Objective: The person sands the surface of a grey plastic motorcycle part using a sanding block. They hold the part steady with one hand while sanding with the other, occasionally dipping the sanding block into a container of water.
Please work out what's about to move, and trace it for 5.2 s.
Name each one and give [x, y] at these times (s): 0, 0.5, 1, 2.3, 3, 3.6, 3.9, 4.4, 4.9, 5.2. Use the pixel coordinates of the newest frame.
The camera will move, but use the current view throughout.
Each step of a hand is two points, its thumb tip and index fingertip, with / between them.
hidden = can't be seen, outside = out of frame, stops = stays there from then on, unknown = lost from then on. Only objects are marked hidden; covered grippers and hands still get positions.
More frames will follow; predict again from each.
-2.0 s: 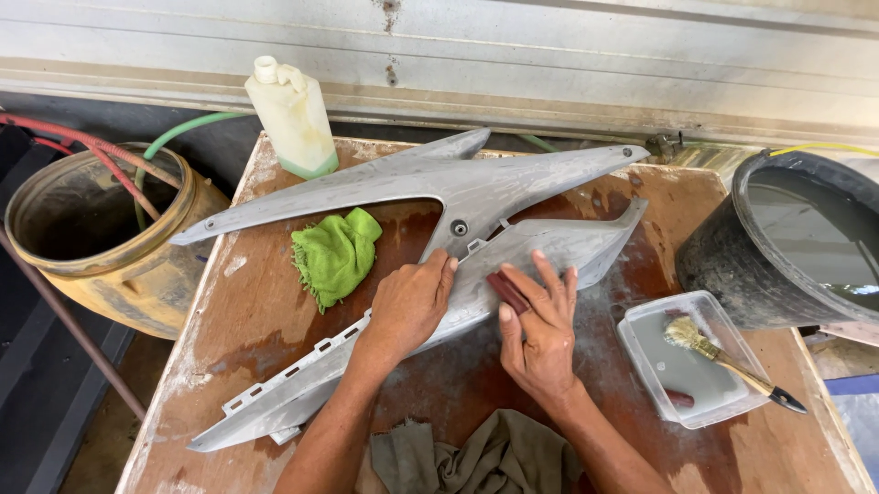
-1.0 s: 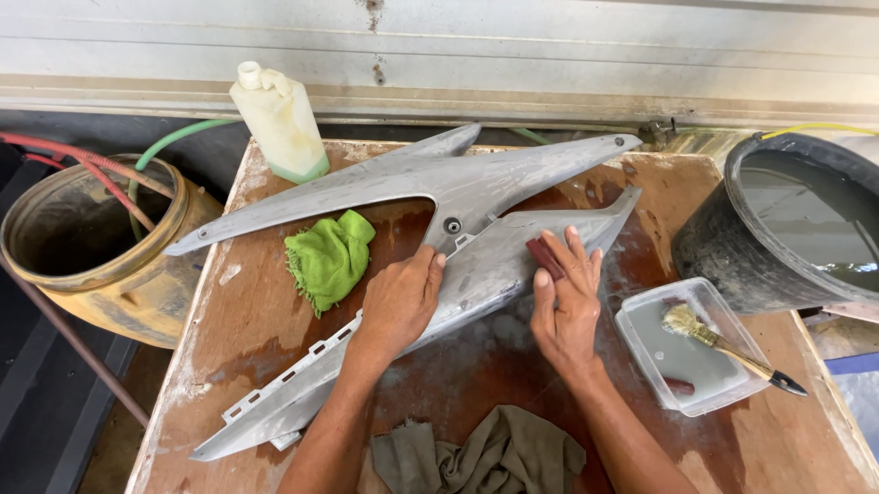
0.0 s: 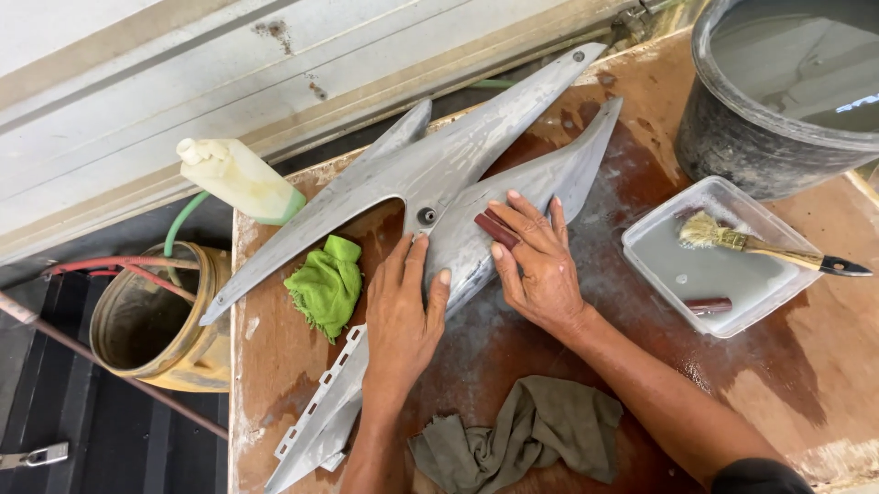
dark red sanding block: [497, 231] [499, 232] [500, 233] [500, 233] [502, 232] [503, 233] [486, 250] [464, 269] [478, 246] [458, 277]
left hand: [445, 276]/[424, 237] [464, 282]/[428, 239] [431, 274]/[430, 241] [465, 297]/[463, 252] [477, 306]/[465, 259] [440, 295]/[413, 259] [463, 339]/[406, 251] stops
right hand: [493, 243]/[483, 222] [496, 245]/[487, 226] [498, 247]/[488, 229] [499, 248]/[488, 227] [500, 249]/[491, 231] [502, 250]/[493, 231] [483, 264]/[477, 262] [466, 285]/[453, 278] [477, 261]/[476, 280] [462, 294]/[448, 282]

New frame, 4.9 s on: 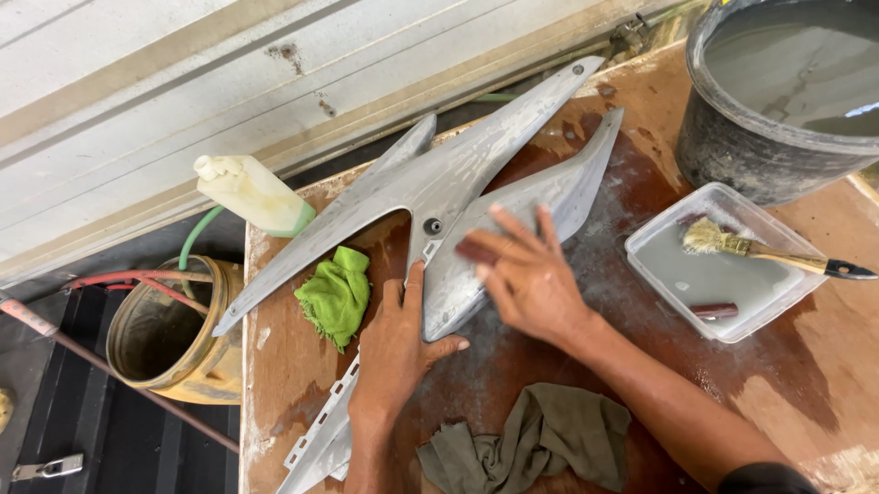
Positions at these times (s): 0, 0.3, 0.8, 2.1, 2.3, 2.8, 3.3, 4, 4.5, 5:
dark red sanding block: [479, 252] [461, 283] [475, 248] [500, 250] [530, 215] [520, 226] [488, 268] [508, 236] [489, 257] [502, 231]
right hand: [479, 267]/[478, 285] [464, 299]/[451, 288] [477, 263]/[464, 271] [496, 261]/[489, 250] [526, 229]/[517, 214] [518, 239]/[509, 240] [491, 280]/[476, 270] [505, 249]/[499, 252] [486, 269]/[476, 260] [498, 242]/[495, 259]

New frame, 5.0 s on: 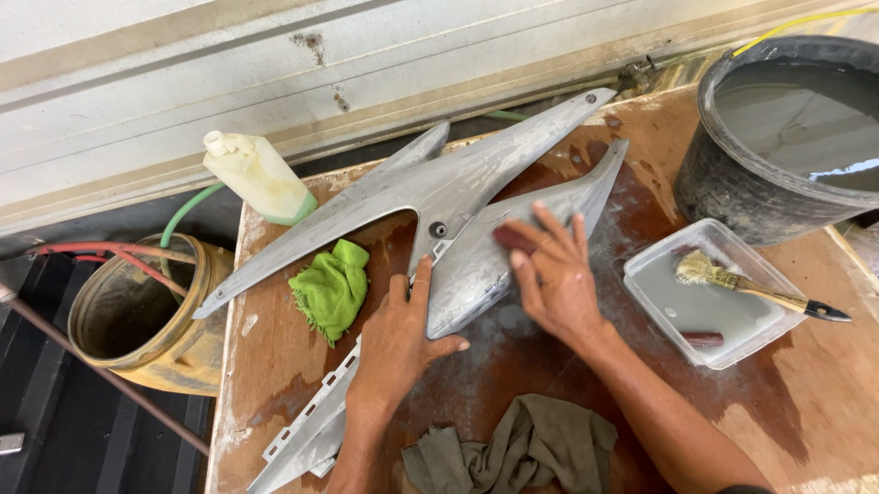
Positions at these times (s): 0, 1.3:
dark red sanding block: [516, 240] [495, 269]
right hand: [512, 251]/[505, 268] [492, 283]/[481, 264]

